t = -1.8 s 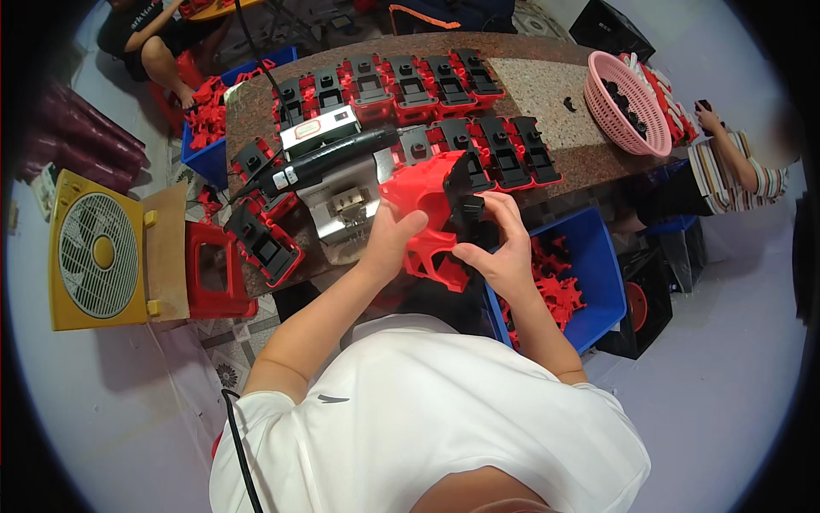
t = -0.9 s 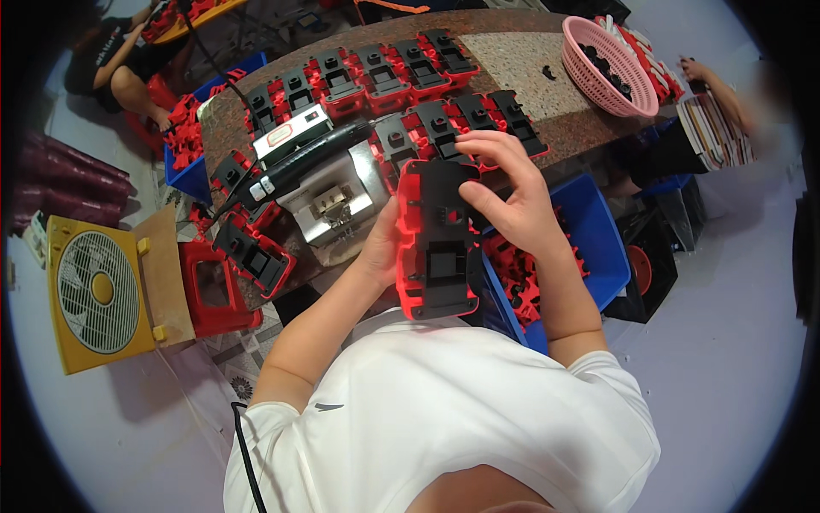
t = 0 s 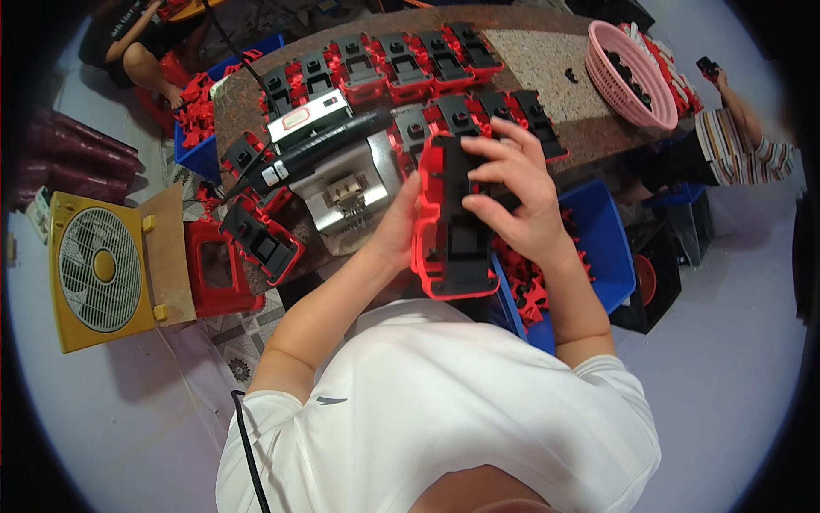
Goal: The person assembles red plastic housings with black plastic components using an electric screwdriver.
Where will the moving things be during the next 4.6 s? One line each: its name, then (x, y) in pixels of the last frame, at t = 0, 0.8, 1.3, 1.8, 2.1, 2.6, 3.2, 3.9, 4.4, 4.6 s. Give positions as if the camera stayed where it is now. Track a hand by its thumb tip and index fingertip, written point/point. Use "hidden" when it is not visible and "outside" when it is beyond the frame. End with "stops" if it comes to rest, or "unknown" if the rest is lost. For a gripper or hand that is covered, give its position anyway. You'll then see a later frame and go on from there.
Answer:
red housing with black plate: (456, 215) (439, 157) (452, 154) (429, 145) (434, 171) (451, 135) (500, 48) stops
black electric screwdriver: (318, 147) (318, 147) (318, 147) (318, 147) (318, 147) (318, 147) (318, 147) (295, 151) (310, 165) (356, 184)
left hand: (410, 165)/(456, 162) (378, 117)/(444, 117) (403, 113)/(457, 115) (366, 102)/(439, 97) (380, 133)/(437, 116) (478, 168)/(457, 135) (279, 287)/(272, 235) (231, 230)/(217, 222) (287, 181)/(264, 146) (264, 175)/(225, 143)
right hand: (469, 200)/(477, 179) (470, 240)/(489, 205) (446, 244)/(449, 200) (510, 187)/(494, 214) (491, 216)/(491, 238) (507, 183)/(512, 196) (514, 51)/(523, 72) (331, 146)/(303, 120) (324, 133)/(324, 118) (362, 171)/(366, 143)

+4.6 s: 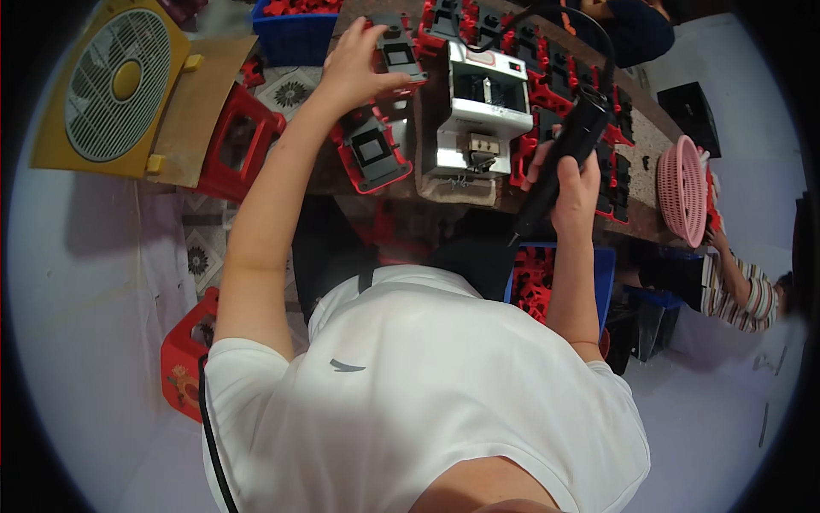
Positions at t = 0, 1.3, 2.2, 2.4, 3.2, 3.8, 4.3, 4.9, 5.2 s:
black electric screwdriver: (561, 164) (565, 149) (519, 129) (497, 127) (556, 145) (474, 147) (433, 139) (552, 141) (548, 143)
red housing with black plate: (369, 149) (377, 142) (381, 144) (378, 145) (384, 145) (380, 147) (376, 143) (387, 147) (389, 145)
red housing with black plate: (397, 54) (400, 72) stops
left hand: (403, 79)/(384, 24) (368, 130)/(356, 108) (380, 133)/(364, 109) (379, 133)/(364, 110) (378, 131)/(369, 111) stops
right hand: (563, 156)/(552, 131) (546, 154)/(565, 108) (524, 130)/(518, 98) (483, 148)/(490, 83) (555, 154)/(560, 105) (523, 164)/(492, 82) (391, 193)/(417, 100) (555, 149)/(560, 98) (521, 135)/(549, 107)

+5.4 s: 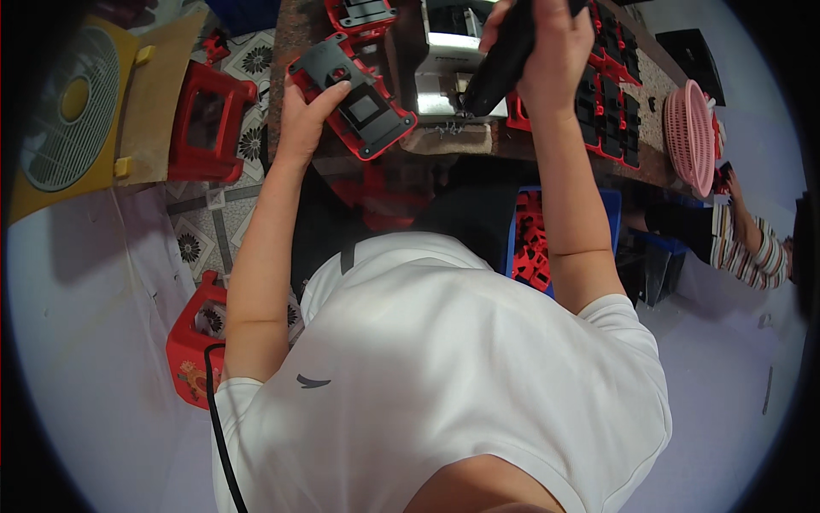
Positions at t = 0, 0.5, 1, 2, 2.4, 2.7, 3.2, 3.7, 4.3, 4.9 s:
black electric screwdriver: (510, 45) outside outside outside outside outside outside outside outside outside
left hand: (347, 83)/(333, 60) (357, 85)/(333, 56) (356, 87)/(331, 62) (368, 74)/(337, 39) (369, 78)/(339, 38) (371, 76)/(342, 36) stops

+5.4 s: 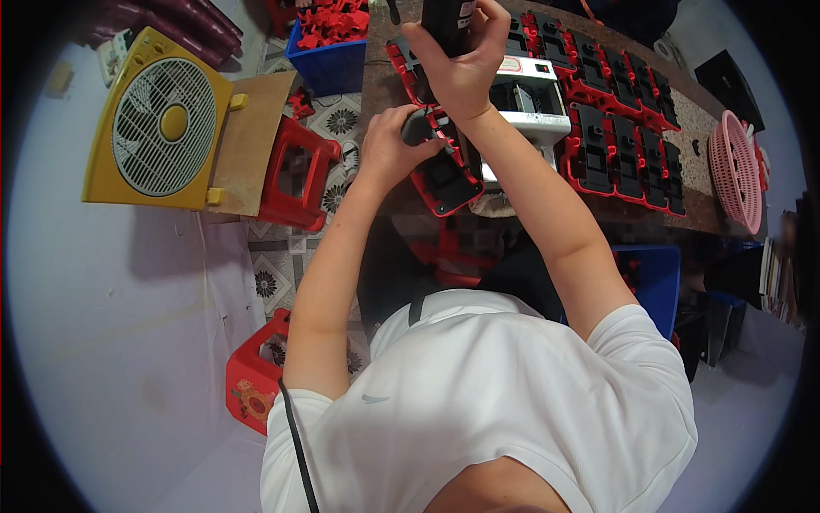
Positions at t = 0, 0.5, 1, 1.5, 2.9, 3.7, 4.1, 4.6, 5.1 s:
black electric screwdriver: (447, 23) (442, 26) (424, 23) (456, 26) (478, 26) (548, 174) (569, 180) (582, 177) (597, 181)
left hand: (437, 144)/(419, 109) (440, 144)/(419, 108) (441, 144)/(420, 108) (443, 145)/(423, 108) (438, 137)/(420, 104) (432, 114)/(428, 111) (404, 86)/(402, 89) (418, 103)/(414, 103) (475, 110)/(477, 105)
right hand: (409, 17)/outside (402, 21)/outside (379, 14)/outside (420, 16)/outside (432, 26)/(491, 1) (538, 170)/(562, 139) (556, 166)/(583, 141) (569, 174)/(587, 147) (593, 165)/(597, 150)

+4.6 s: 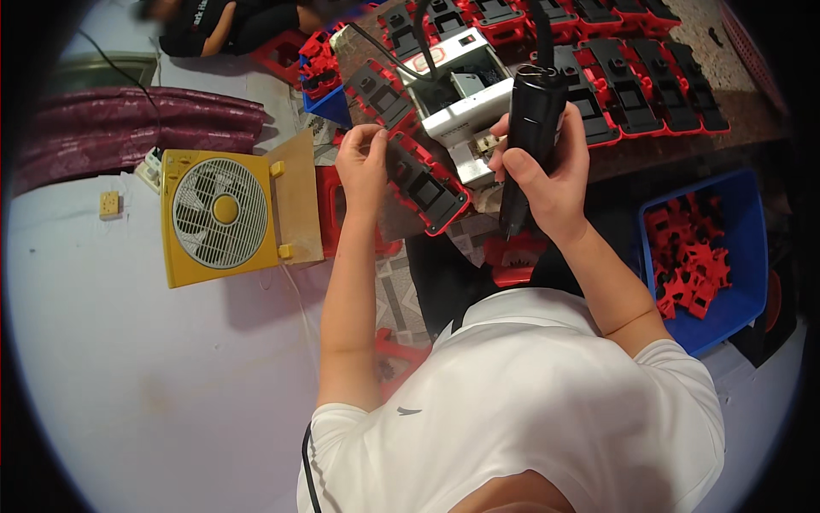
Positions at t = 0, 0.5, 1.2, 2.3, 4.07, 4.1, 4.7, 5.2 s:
black electric screwdriver: (529, 144) (559, 138) (553, 145) (566, 106) (332, 113) (335, 108) (318, 116) (341, 121)
red housing with black plate: (423, 183) (423, 183) (427, 189) (413, 186) (398, 196) (398, 194) (393, 199) (389, 201)
left hand: (383, 131)/(382, 131) (418, 120)/(417, 114) (405, 144)/(397, 136) (418, 170)/(378, 152) (422, 173)/(396, 156) (423, 172)/(397, 156) stops
right hand: (501, 151)/(527, 103) (537, 124)/(549, 98) (526, 146)/(543, 103) (513, 107)/(527, 60) (295, 83)/(308, 58) (298, 83)/(307, 59) (280, 109)/(294, 88) (321, 95)/(322, 70)

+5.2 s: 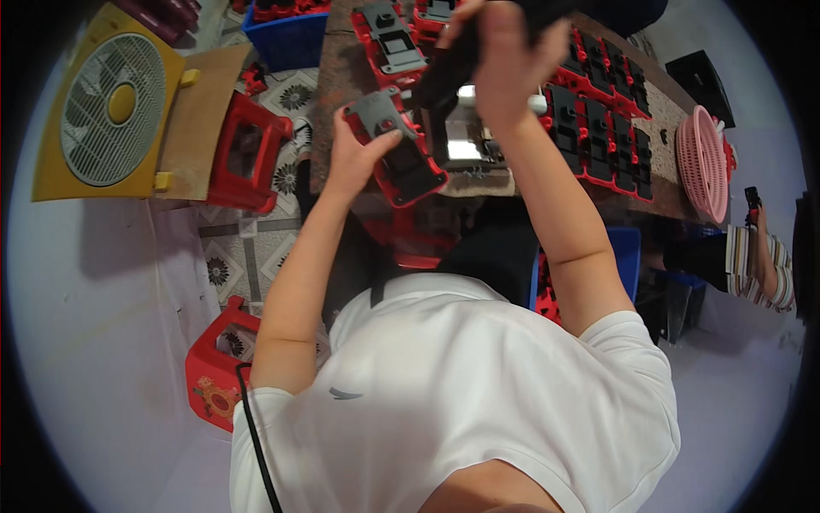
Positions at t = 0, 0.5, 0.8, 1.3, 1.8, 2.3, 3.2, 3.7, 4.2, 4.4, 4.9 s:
black electric screwdriver: (477, 45) (573, 117) (535, 81) (369, 32) (340, 24) (348, 15) (623, 162) (620, 157) (618, 175) (602, 147) (594, 177)
red housing with black plate: (393, 147) (393, 146) (391, 146) (391, 146) (387, 147) (384, 144) (389, 44) stops
red housing with black plate: (388, 41) (388, 41) (388, 41) (388, 41) (388, 41) (388, 41) (344, 25) (380, 92) (316, 119) (358, 151) (371, 142)
left hand: (396, 133)/(362, 104) (391, 129)/(364, 105) (389, 129)/(362, 104) (397, 131)/(368, 105) (403, 133)/(367, 104) (401, 134)/(365, 103) (341, 18)/(355, 20) (361, 91)/(384, 86) (316, 118)/(305, 102) (359, 150)/(326, 129) (397, 194)/(386, 155)
right hand: (505, 14)/outside (543, 118)/(573, 76) (523, 55)/(535, 48) outside outside (308, 1)/outside (655, 183)/(645, 120) (643, 168)/(635, 122) (638, 185)/(633, 135) (635, 164)/(625, 110) (630, 182)/(620, 130)

